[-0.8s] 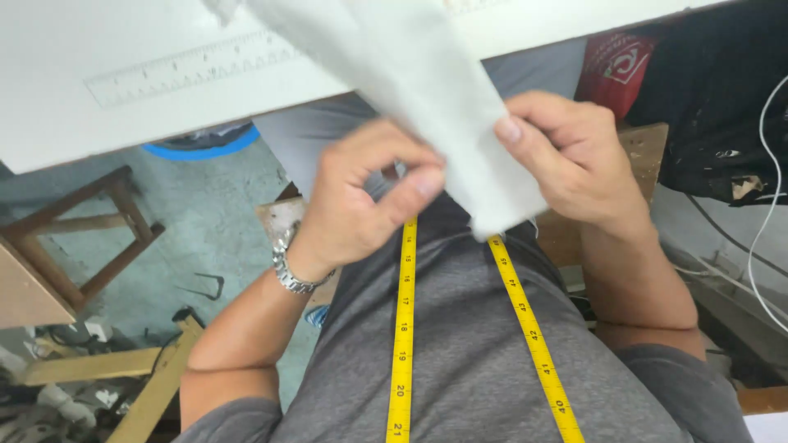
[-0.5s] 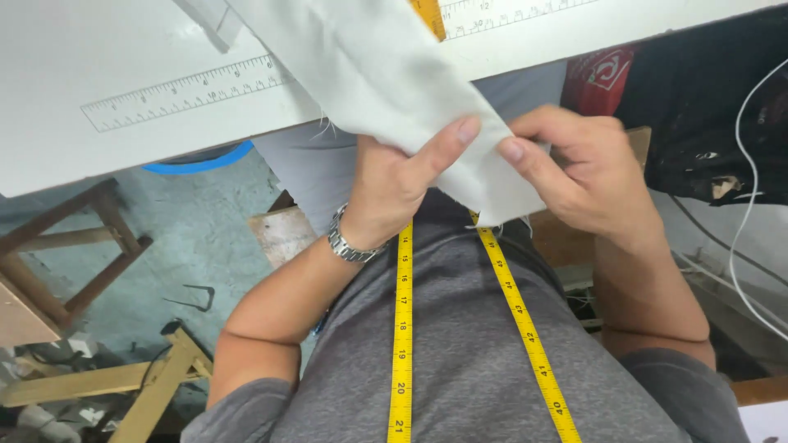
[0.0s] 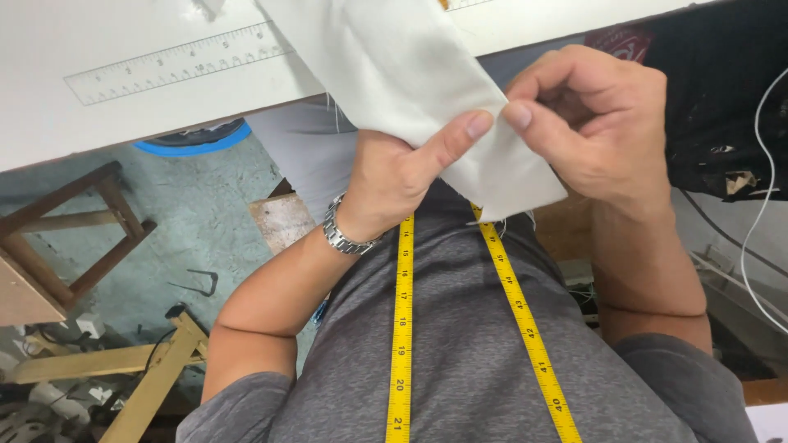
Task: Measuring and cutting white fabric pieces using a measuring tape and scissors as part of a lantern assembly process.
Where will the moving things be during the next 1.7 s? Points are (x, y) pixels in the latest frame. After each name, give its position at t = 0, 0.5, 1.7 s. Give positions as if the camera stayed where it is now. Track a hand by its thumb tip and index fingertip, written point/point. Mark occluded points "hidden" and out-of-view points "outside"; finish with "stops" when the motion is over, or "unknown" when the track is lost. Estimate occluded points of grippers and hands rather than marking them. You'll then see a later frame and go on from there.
white fabric piece: (406, 80) (395, 69) (348, 78)
left hand: (482, 119)/(472, 90) (484, 124)/(473, 101) (443, 120)/(436, 98)
right hand: (516, 97)/(514, 101) (523, 97)/(524, 100) (565, 120)/(567, 124)

